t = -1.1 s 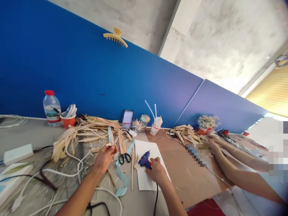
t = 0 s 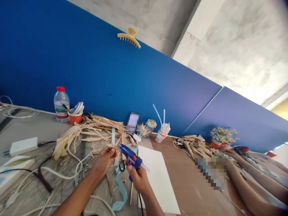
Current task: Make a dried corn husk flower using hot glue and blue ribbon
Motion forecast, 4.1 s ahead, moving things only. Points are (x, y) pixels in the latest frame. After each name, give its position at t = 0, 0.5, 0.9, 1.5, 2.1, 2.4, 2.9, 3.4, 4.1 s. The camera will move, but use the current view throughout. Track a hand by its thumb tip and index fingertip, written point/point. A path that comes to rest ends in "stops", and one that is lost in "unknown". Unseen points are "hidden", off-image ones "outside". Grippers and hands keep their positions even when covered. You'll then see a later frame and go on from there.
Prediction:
blue hot glue gun: (145, 162) (130, 159) (129, 160) (128, 160) (129, 160) (131, 159) (130, 159) (133, 159) (151, 166)

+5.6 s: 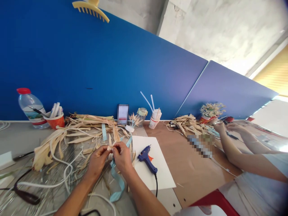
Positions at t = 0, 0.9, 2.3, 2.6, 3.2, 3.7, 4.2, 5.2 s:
corn husk flower: (110, 146) (112, 146) (110, 146) (111, 147) (112, 149) (113, 148) (118, 153) (117, 153)
left hand: (113, 150)/(112, 149) (110, 150)/(113, 150) (109, 148)/(111, 148) (112, 148)/(113, 149) (114, 150)/(114, 154) (114, 150)/(115, 153) (119, 155)/(119, 159) (117, 154)/(119, 157)
right hand: (114, 148)/(112, 147) (114, 149)/(113, 148) (122, 139)/(117, 146) (126, 137)/(119, 142) (117, 146)/(118, 150) (127, 139)/(124, 141) (119, 147)/(121, 150) (119, 149)/(121, 150)

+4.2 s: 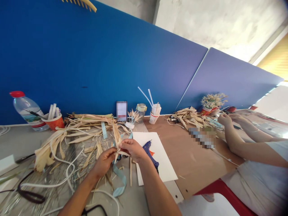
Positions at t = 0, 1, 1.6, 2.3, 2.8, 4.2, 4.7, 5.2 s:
corn husk flower: (118, 150) (117, 151) (118, 151) (108, 142) (106, 141) (95, 140) (97, 141) (102, 141)
left hand: (119, 152)/(120, 156) (117, 151)/(119, 154) (118, 152)/(119, 155) (109, 145)/(110, 147) (109, 144)/(108, 145) (100, 141)/(99, 144) (100, 142)/(102, 144) (107, 143)/(108, 145)
right hand: (118, 144)/(121, 147) (119, 146)/(121, 148) (117, 148)/(120, 149) (129, 133)/(127, 137) (128, 134)/(126, 138) (122, 144)/(117, 141) (112, 154)/(110, 144) (115, 142)/(117, 144)

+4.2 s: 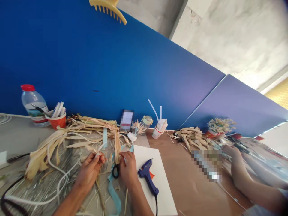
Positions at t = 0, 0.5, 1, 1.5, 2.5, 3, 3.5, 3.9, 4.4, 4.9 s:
corn husk flower: (97, 151) (98, 152) (104, 153) (110, 159) (104, 157) (101, 156) (106, 159) stops
small corn husk strip: hidden hidden (117, 153) (118, 158) (114, 159) (119, 153) (111, 154) stops
left hand: (102, 154)/(100, 156) (101, 153)/(102, 155) (109, 157)/(109, 158) (117, 165)/(116, 161) (112, 158)/(108, 159) (109, 157)/(105, 159) (114, 162)/(112, 162) stops
right hand: (123, 158)/(118, 154) (110, 167)/(110, 154) (117, 156)/(118, 158) (119, 157)/(120, 159) (122, 158)/(122, 159) (125, 158)/(126, 157) (114, 164)/(115, 162) (113, 163)/(113, 165) (114, 163)/(114, 164) (114, 162)/(115, 163)

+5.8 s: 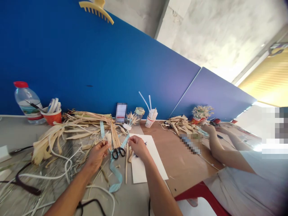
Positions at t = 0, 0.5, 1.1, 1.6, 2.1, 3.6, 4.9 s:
black-handled scissors: (118, 151) (114, 153) (123, 151) (118, 146) (112, 155) (128, 140) (122, 145)
small corn husk strip: (109, 139) (108, 139) (106, 138) (103, 136) (103, 136) (115, 142) (112, 143)
left hand: (112, 144)/(108, 145) (112, 144)/(108, 146) (109, 143)/(105, 145) (107, 141)/(103, 143) (107, 140)/(103, 141) (111, 142)/(108, 145) (114, 143)/(112, 145)
right hand: (129, 141)/(128, 143) (116, 154)/(118, 148) (123, 149)/(123, 148) (115, 147)/(114, 140) (111, 157)/(109, 150) (123, 141)/(127, 137) (119, 148)/(121, 141)

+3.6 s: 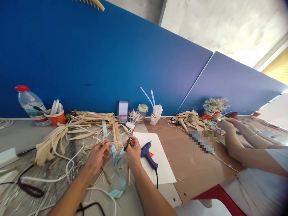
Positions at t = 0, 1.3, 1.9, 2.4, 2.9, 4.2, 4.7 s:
black-handled scissors: (129, 140) (123, 146) (123, 146) (122, 145) (122, 146) (117, 152) (117, 152)
corn husk flower: (107, 142) (106, 143) (105, 143) (109, 144) (104, 143) (96, 142) (97, 143)
small corn husk strip: (116, 143) (113, 144) (114, 145) (115, 145) (111, 141) (102, 142) (103, 143)
left hand: (111, 143)/(109, 145) (114, 144)/(113, 145) (113, 145)/(112, 144) (118, 148)/(116, 147) (114, 144)/(112, 148) (106, 140)/(105, 143) (106, 143)/(105, 143)
right hand: (125, 141)/(128, 137) (120, 149)/(122, 141) (119, 148)/(123, 141) (119, 145)/(124, 141) (118, 145)/(122, 141) (117, 156)/(117, 153) (120, 160)/(121, 160)

